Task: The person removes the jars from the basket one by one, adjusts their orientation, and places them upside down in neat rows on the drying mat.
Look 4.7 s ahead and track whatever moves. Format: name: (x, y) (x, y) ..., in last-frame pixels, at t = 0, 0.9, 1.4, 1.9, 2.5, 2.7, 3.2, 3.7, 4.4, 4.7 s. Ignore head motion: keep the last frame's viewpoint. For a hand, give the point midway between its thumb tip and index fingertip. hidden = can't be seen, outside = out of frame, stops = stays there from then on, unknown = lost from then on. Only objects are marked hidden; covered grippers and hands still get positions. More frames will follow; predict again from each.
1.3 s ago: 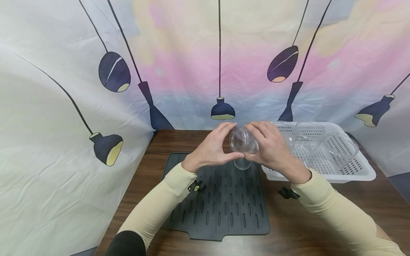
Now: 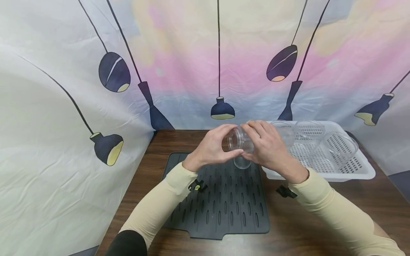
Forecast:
tall narrow clear jar: (246, 140) (257, 136) (259, 137) (259, 136) (260, 135) (259, 135) (261, 134) stops
left hand: (236, 139) (234, 139) (233, 139) (233, 138) (232, 137) (232, 137) (233, 137) (232, 138) (227, 139) (223, 142)
right hand: (236, 139) (260, 128) (277, 119) (280, 120) (279, 125) stops

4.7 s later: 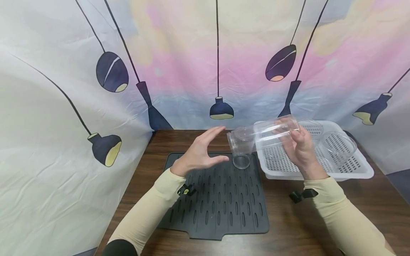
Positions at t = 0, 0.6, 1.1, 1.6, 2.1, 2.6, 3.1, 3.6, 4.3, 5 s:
tall narrow clear jar: (262, 135) (259, 141) (256, 144) (255, 147) (253, 150) (247, 154) (244, 157) (244, 160) (243, 162) (243, 164)
left hand: (223, 143) (214, 153) (211, 159) (209, 163) unknown
right hand: (280, 126) (276, 128) (269, 131) (263, 135) (252, 141) (243, 146) (239, 150) (238, 152) (238, 155) (237, 157)

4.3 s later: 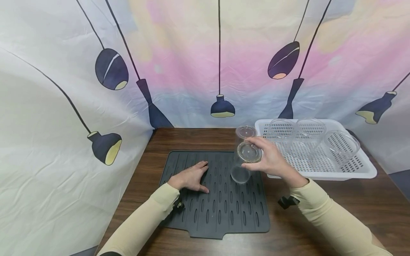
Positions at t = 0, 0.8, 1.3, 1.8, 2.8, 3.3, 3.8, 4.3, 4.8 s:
right hand: (239, 154) (238, 156) (238, 155) (240, 154) (241, 153) (245, 145) (256, 138) (272, 131) (289, 129)

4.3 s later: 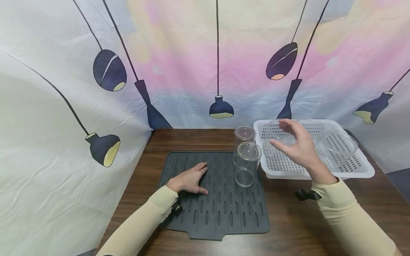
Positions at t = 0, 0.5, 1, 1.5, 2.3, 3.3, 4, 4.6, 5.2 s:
right hand: (271, 132) (288, 129) (302, 128) (314, 128) (332, 130) (342, 134) (342, 139) (342, 140) (339, 147)

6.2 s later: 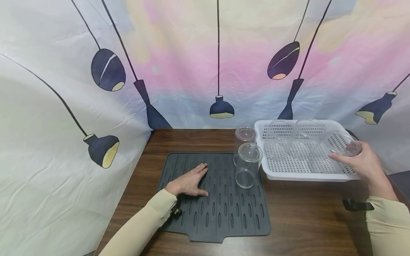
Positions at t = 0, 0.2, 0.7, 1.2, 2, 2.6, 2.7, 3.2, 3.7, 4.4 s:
wide clear jar: (335, 151) (335, 150) (340, 149) (339, 147) (334, 144) (326, 140) (325, 140) (318, 137) (313, 135) (304, 132)
right hand: (339, 149) (339, 148) (342, 144) (342, 142) (334, 137) (326, 133) (325, 133) (317, 130) (311, 128) (300, 126)

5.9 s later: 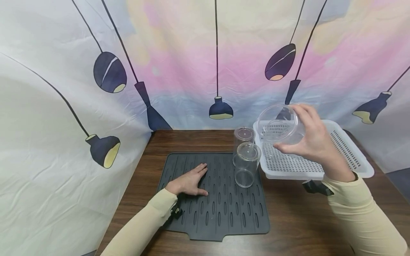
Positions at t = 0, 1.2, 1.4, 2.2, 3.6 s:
wide clear jar: (282, 128) (267, 130) (264, 131) (254, 135) (249, 138)
right hand: (276, 127) (262, 131) (259, 131) (249, 135) (243, 136)

